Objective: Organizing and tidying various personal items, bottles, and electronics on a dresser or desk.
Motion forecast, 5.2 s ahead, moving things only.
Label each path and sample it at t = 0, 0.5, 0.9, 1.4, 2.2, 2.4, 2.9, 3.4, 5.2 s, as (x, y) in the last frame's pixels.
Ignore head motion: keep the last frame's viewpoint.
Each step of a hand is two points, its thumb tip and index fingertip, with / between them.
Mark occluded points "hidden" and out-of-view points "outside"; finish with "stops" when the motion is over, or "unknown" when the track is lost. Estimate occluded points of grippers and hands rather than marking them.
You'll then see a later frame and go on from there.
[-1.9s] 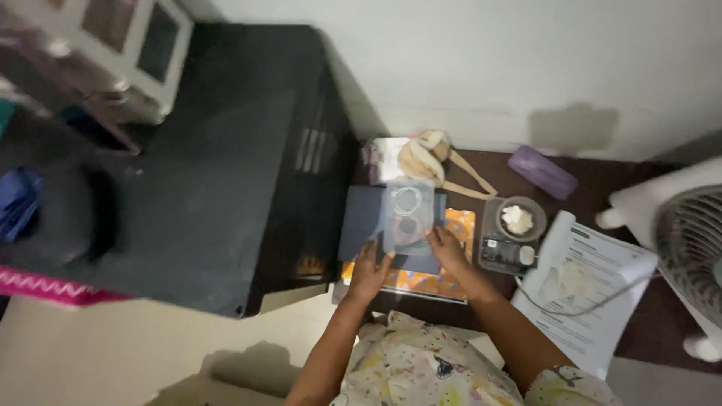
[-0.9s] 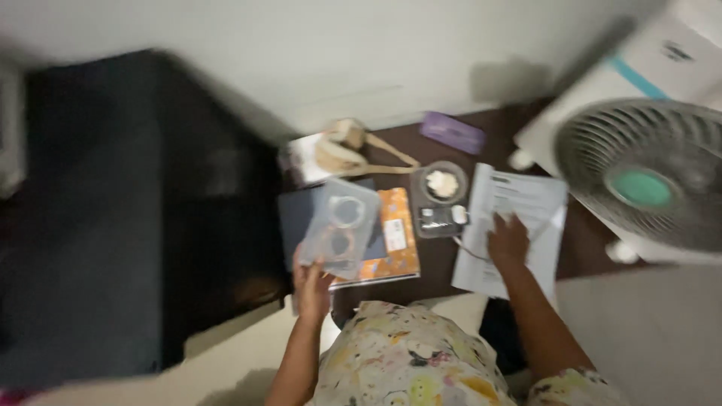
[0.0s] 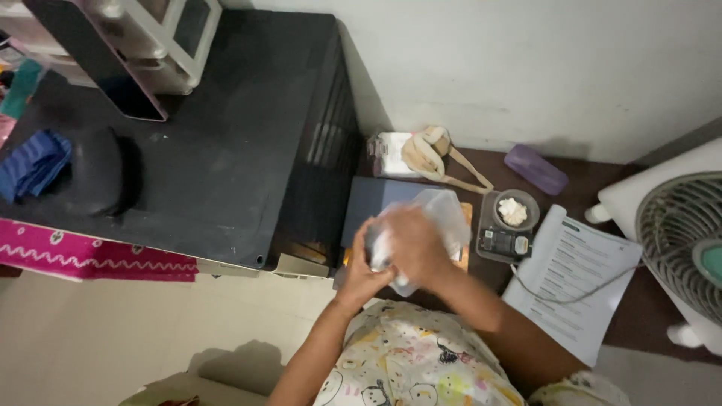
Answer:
clear plastic hinged box with cables: (434, 231) (415, 244) (393, 238) (400, 213) (419, 274) (410, 288) (399, 241) (402, 282) (189, 200)
crumpled white tissue: (384, 246) (386, 244) (419, 207) (395, 240) (447, 230) (430, 242) (426, 219) stops
left hand: (395, 266)/(373, 222) (395, 284)/(356, 220) (385, 256)/(370, 227) (351, 231)/(376, 232) (368, 254)/(382, 242) (363, 250)/(377, 232) (341, 226)/(359, 223) (364, 280)/(365, 238) (123, 232)/(76, 207)
right hand: (397, 231)/(394, 210) (393, 233)/(387, 224) (421, 216)/(423, 196) (386, 271)/(380, 255) (454, 217)/(438, 219) (447, 238)/(420, 244) (457, 182)/(446, 178) (417, 308)/(408, 270) (120, 73)/(141, 36)

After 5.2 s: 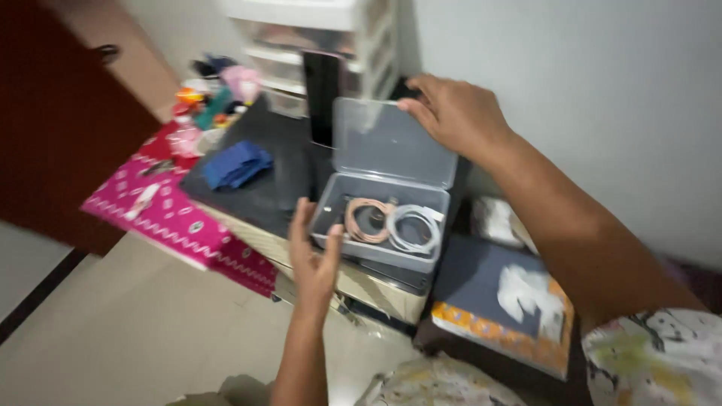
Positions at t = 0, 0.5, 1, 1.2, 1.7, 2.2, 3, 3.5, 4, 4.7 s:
clear plastic hinged box with cables: (381, 214) (397, 218) stops
small round clear container: (654, 294) (654, 294) (654, 294) (654, 294) (667, 303) (580, 290) (571, 303) (567, 298) (586, 339) (555, 338)
small black phone: (649, 330) (649, 330) (649, 330) (649, 330) (649, 330) (649, 330) (644, 328) (581, 341) stops
white flower hair clips: (649, 295) (649, 295) (649, 295) (649, 295) (649, 295) (577, 291) (568, 301) (566, 298) (576, 328) (590, 331)
right hand: (401, 107)/(414, 86) (475, 327)/(455, 277) (548, 405)/(509, 365) outside/(520, 395) (667, 322)/(671, 309) (597, 312)/(591, 307) (656, 337)/(659, 335) (582, 300)/(581, 276) (604, 316)/(588, 284) (626, 345)/(617, 311)

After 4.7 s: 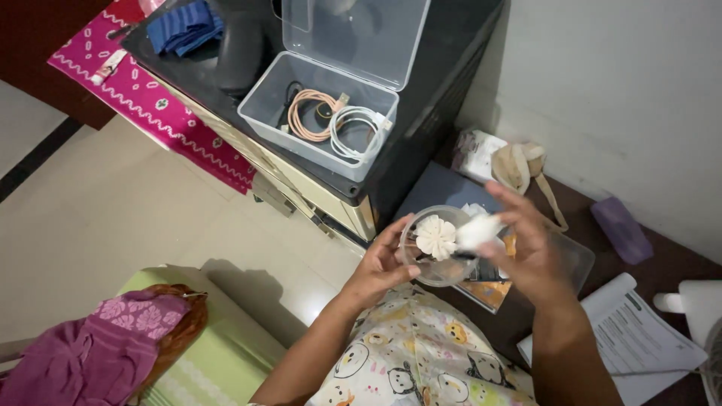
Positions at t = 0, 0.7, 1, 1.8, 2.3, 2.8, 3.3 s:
small round clear container: (440, 246) (435, 240) (438, 245) (439, 258) (435, 255) (425, 260) (438, 263)
white flower hair clips: (455, 235) (429, 235) (435, 241) (523, 227) (518, 242) (530, 246) (539, 248)
left hand: (417, 272)/(412, 217) (419, 274)/(405, 210) (422, 275)/(409, 212) (415, 286)/(409, 226) (411, 285)/(406, 224) (394, 286)/(407, 221) (413, 294)/(413, 228)
right hand: (477, 250)/(482, 220) (428, 257)/(446, 222) (440, 260)/(452, 236) (529, 249)/(509, 207) (521, 269)/(510, 227) (531, 273)/(516, 224) (546, 276)/(524, 226)

